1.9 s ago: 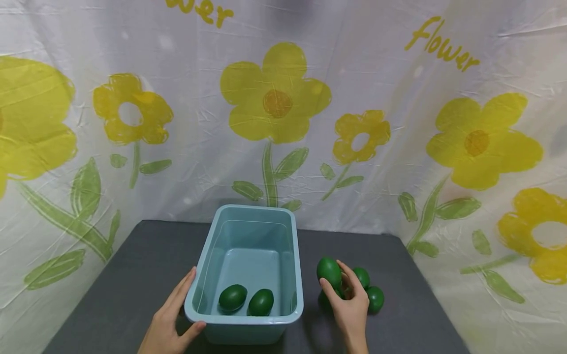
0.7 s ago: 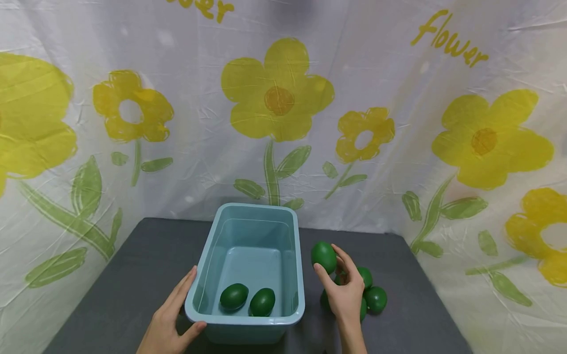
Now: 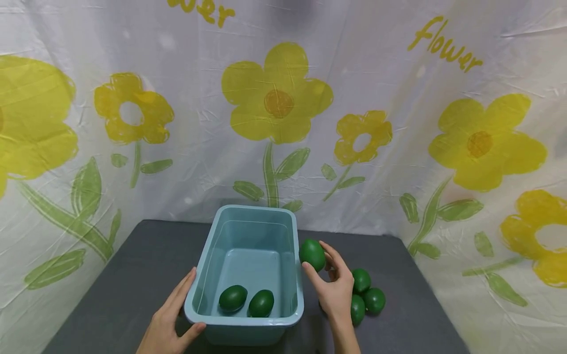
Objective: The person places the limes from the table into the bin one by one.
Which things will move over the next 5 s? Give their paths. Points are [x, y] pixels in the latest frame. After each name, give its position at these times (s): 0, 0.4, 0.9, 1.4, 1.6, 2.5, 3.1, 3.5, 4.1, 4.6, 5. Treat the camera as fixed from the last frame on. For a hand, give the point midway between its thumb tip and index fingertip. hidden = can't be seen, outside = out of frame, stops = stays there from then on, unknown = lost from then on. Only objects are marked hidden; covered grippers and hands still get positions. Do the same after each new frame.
green lime: [312, 255] [299, 255] [282, 258] [264, 280] stops
right hand: [307, 251] [293, 251] [275, 254] [272, 252] [274, 252] [294, 256] [316, 261] [320, 268] [326, 286] [326, 297] [323, 298]

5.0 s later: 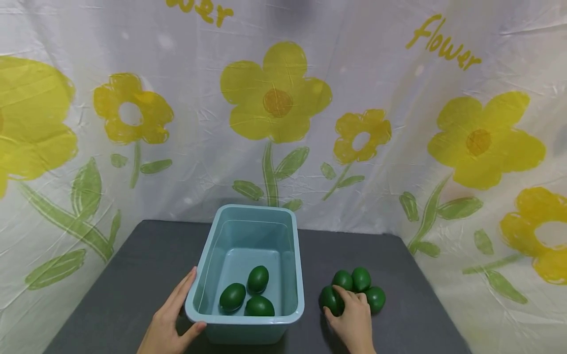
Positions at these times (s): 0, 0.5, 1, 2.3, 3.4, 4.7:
green lime: [331, 300] [329, 299] [330, 299] [335, 289] [332, 282] [328, 268]
right hand: [323, 297] [322, 298] [322, 296] [328, 286] [328, 279] [325, 266]

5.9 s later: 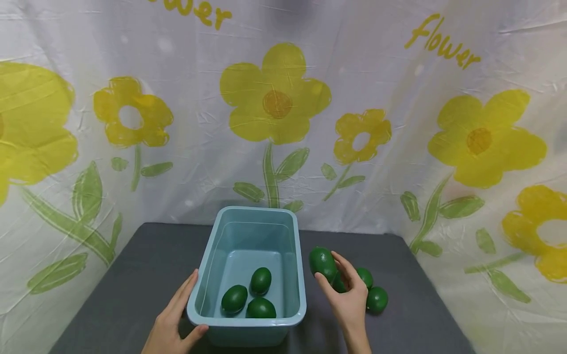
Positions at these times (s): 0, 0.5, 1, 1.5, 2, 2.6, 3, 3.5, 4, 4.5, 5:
green lime: [322, 263] [313, 263] [299, 263] [288, 260] [261, 289] stops
right hand: [319, 261] [309, 260] [295, 260] [284, 257] [284, 259] [302, 261] [322, 263] [335, 271] [344, 281] [349, 289] [348, 293]

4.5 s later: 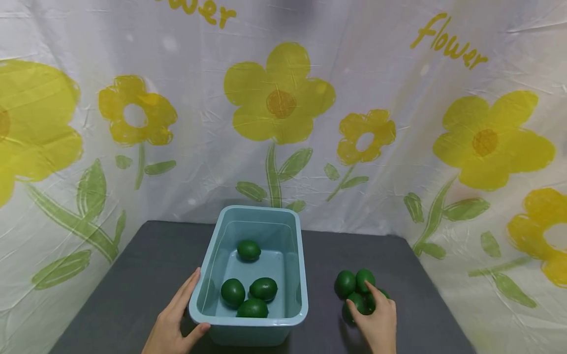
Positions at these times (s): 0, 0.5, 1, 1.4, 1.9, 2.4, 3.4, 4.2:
green lime: [355, 307] [355, 307] [356, 307] [357, 307] [357, 306] [357, 305] [352, 288] [344, 273]
right hand: [351, 290] [350, 294] [348, 304] [350, 305] [352, 304] [353, 304] [354, 286] [344, 272]

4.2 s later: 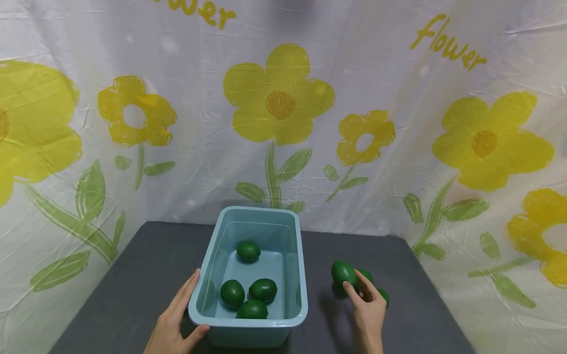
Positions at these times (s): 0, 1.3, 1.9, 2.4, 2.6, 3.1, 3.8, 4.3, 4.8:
green lime: [344, 274] [330, 263] [322, 259] [306, 259] [299, 259] [285, 262] [273, 303] stops
right hand: [343, 273] [330, 262] [323, 257] [308, 258] [301, 258] [287, 260] [292, 265] [311, 268] [335, 273]

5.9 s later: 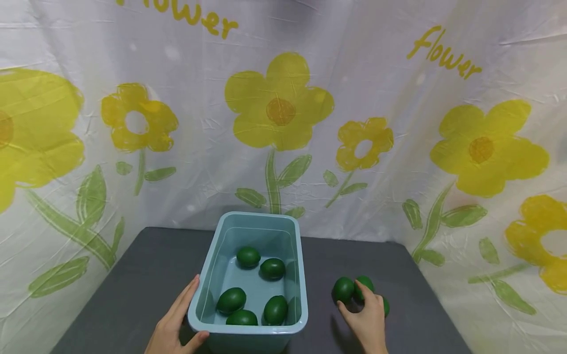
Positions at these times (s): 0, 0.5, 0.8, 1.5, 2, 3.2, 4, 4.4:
green lime: [343, 290] [343, 290] [343, 290] [339, 289] [341, 290] [342, 281] [337, 275] [334, 272]
right hand: [342, 290] [340, 295] [337, 294] [335, 287] [335, 288] [340, 279] [335, 272] [330, 269]

